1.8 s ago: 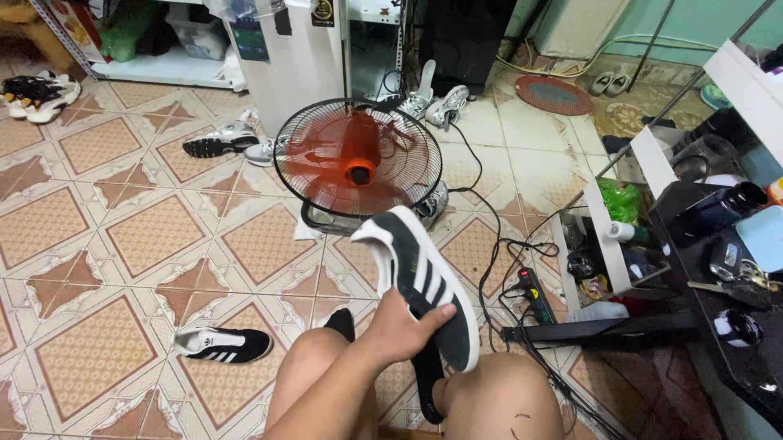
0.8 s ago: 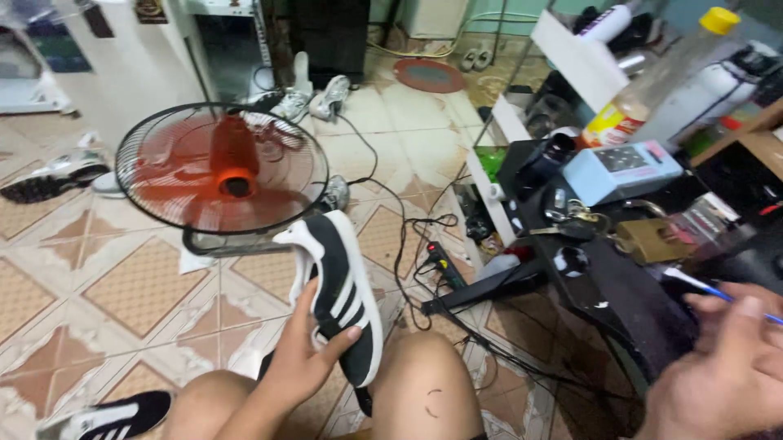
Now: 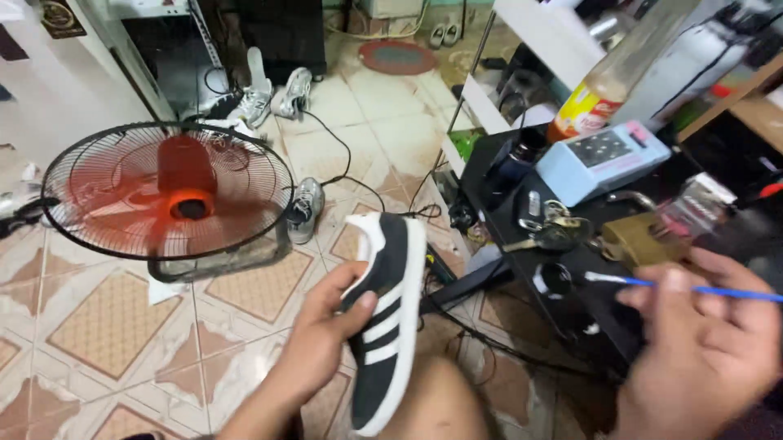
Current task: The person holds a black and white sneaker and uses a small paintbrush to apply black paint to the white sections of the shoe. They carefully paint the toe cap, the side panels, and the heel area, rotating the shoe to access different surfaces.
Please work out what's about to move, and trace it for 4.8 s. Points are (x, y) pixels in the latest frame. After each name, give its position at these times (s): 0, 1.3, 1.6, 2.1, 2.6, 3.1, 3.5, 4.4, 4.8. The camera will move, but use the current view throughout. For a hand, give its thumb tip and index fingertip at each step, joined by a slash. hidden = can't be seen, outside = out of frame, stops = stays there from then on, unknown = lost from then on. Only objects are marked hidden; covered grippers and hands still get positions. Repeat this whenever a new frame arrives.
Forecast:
black sneaker with white stripes: (385, 312) (390, 326) (386, 326) (371, 318) (371, 317) (372, 324) (372, 323) (363, 322) (364, 322)
blue-handled paintbrush: (697, 290) (662, 258) (645, 253) (617, 261) (538, 307) (459, 353) (447, 354) (429, 357) (432, 356)
left hand: (375, 307)/(383, 288) (364, 276)/(396, 276) (358, 281)/(392, 276) (345, 272)/(375, 270) (318, 259)/(377, 265) (295, 273)/(388, 277) (296, 275)/(394, 276) (285, 279)/(391, 275) (287, 281)/(393, 276)
right hand: (666, 276)/(691, 263) (604, 247)/(625, 215) (590, 247)/(607, 215) (598, 251)/(612, 231) unknown

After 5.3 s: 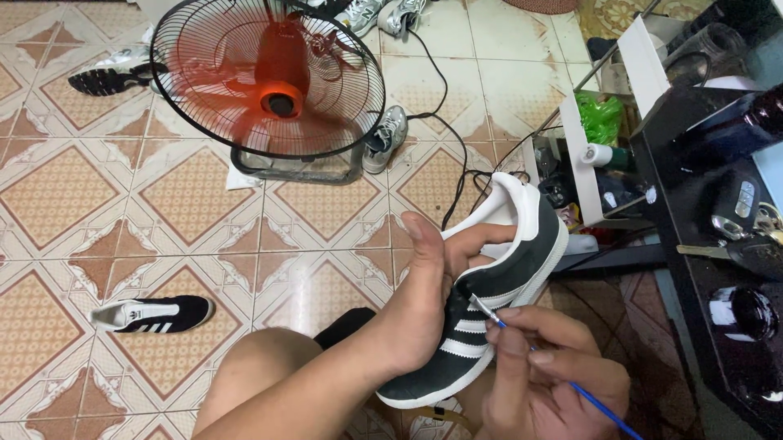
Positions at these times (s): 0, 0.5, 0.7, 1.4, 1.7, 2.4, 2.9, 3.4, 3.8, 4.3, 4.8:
black sneaker with white stripes: (481, 296) (481, 298) (482, 298) (481, 300) (481, 299) (479, 292) (478, 292) (478, 293) (483, 296) (505, 325) (512, 333)
blue-handled paintbrush: (554, 367) (561, 367) (558, 366) (564, 367) (556, 370) (557, 373) (557, 371) (563, 362) (586, 373) outside outside
left hand: (408, 216)/(527, 243) (411, 215)/(527, 245) (413, 217)/(526, 247) (418, 221)/(526, 249) (419, 221)/(520, 246) (423, 236)/(517, 240) (425, 236)/(521, 240) (426, 236)/(521, 242) (418, 220)/(526, 243) (426, 202)/(529, 245) (449, 205)/(535, 260)
right hand: (510, 328)/(554, 344) (513, 326)/(554, 345) (513, 325)/(557, 343) (518, 321)/(562, 343) (515, 328)/(560, 343) (513, 330)/(561, 348) (514, 330)/(561, 348) (521, 322)/(564, 344) (555, 331)/(605, 357) outside outside

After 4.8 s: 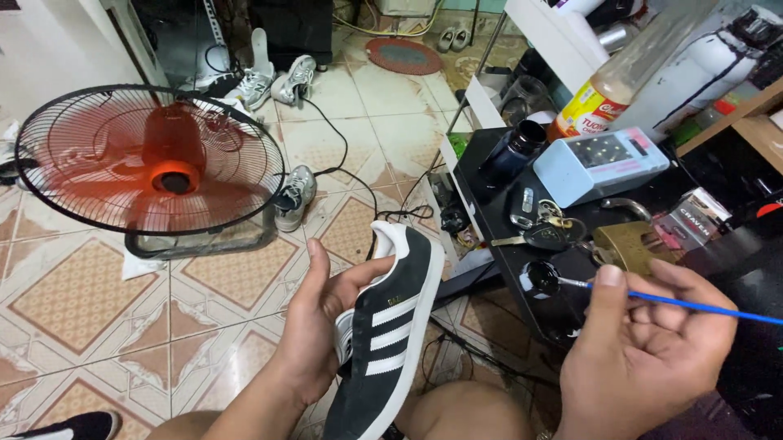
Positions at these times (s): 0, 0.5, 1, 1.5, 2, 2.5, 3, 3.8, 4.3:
black sneaker with white stripes: (389, 328) (384, 315) (391, 285) (388, 283) (391, 295) (391, 299) (371, 315) stops
blue-handled paintbrush: (673, 302) (650, 287) (645, 286) (652, 296) (659, 301) (591, 362) (484, 349) (476, 345) (475, 348)
left hand: (314, 236)/(401, 266) (307, 230)/(398, 252) (311, 234)/(399, 255) (342, 248)/(377, 261) (352, 254)/(389, 274) (357, 261)/(369, 305) (358, 269)/(378, 298) (356, 275)/(363, 312) (355, 276)/(359, 312)
right hand: (615, 272)/(670, 268) (595, 266)/(640, 263) (598, 271)/(641, 263) (600, 274)/(649, 269) (601, 279)/(651, 271) (592, 341)/(585, 357) (462, 329)/(495, 341) (434, 321)/(464, 336) (434, 324)/(463, 337)

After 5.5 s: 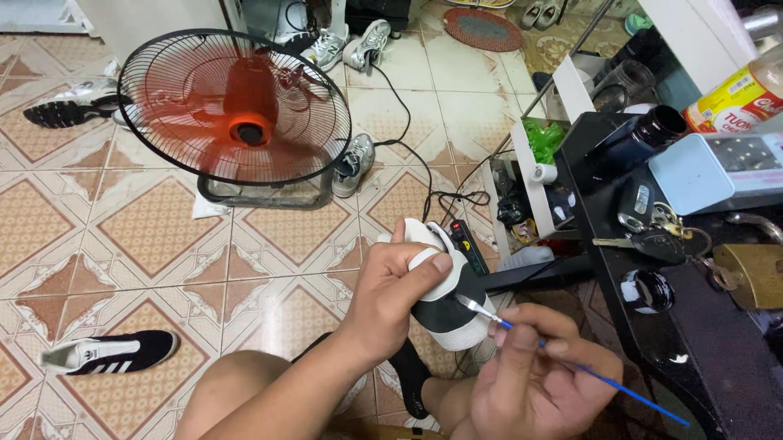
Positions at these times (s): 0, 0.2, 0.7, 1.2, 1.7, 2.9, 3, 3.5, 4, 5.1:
blue-handled paintbrush: (571, 361) (577, 363) (657, 402) outside outside (562, 348) (567, 350) (565, 347) (568, 349) (572, 351)
left hand: (442, 258)/(433, 295) (442, 257)/(438, 294) (443, 254)/(451, 288) (450, 258)/(460, 291) (449, 256)/(456, 290) (438, 247)/(444, 285) (438, 247)/(444, 285) (441, 250)/(441, 290) (440, 252)/(439, 289) (440, 250)/(447, 286)
right hand: (523, 323)/(556, 343) (525, 325)/(556, 346) (659, 375)/(691, 391) (730, 319)/(781, 337) (772, 366)/outside (518, 317)/(549, 333) (520, 316)/(549, 333) (523, 316)/(551, 332) stops

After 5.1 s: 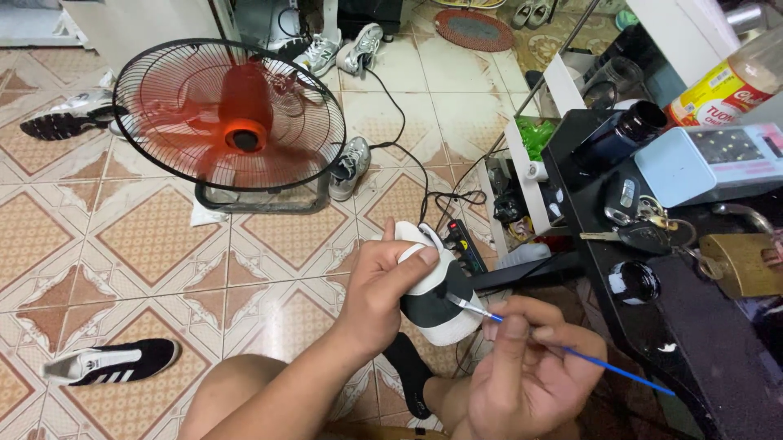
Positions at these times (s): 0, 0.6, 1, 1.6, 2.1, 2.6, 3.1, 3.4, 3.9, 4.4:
black sneaker with white stripes: (437, 291) (440, 297) (447, 304) (446, 297) (439, 291) stops
blue-handled paintbrush: (559, 346) outside outside (781, 369) (579, 364) (558, 358) (562, 367) (562, 369) stops
right hand: (516, 314)/(541, 326) (760, 381)/(737, 388) (706, 322)/(752, 338) (735, 360)/(759, 357) (537, 332)/(566, 352) (501, 320)/(533, 338) (500, 326)/(538, 345) (500, 325)/(535, 348) stops

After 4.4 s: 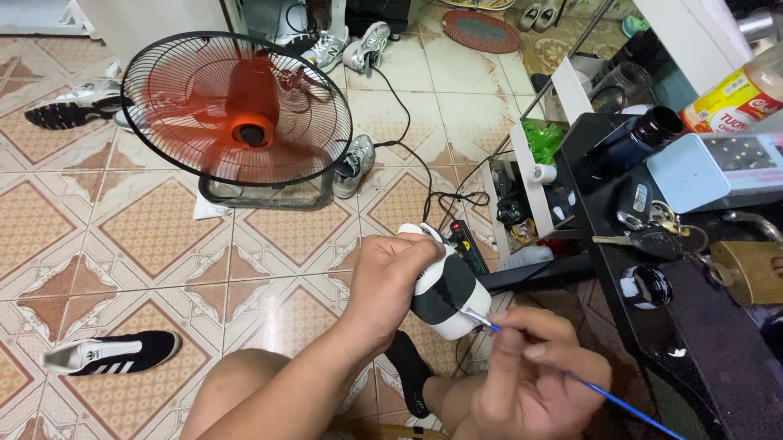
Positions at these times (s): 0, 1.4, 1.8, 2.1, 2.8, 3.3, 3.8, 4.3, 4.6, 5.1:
black sneaker with white stripes: (444, 287) (455, 296) (448, 294) (447, 295) (446, 295) (447, 289) (438, 235) (442, 255) (434, 252) (441, 264)
blue-handled paintbrush: (568, 372) (678, 404) (574, 383) (570, 382) (565, 387) (597, 388) outside outside outside (637, 397)
left hand: (436, 249)/(437, 281) (447, 269)/(445, 295) (436, 262)/(436, 290) (435, 259)/(436, 287) (436, 259)/(435, 287) (438, 256)/(441, 284) (396, 232)/(427, 218) (411, 251)/(445, 228) (443, 282)/(456, 237) (461, 315)/(470, 255)
right hand: (508, 324)/(543, 349) (699, 390)/(655, 400) (515, 333)/(557, 359) (510, 337)/(547, 360) (511, 334)/(550, 365) (570, 354)/(610, 376) (778, 386)/(762, 380) (718, 335)/(757, 351) (739, 354)/(774, 359) (630, 365)/(655, 396)

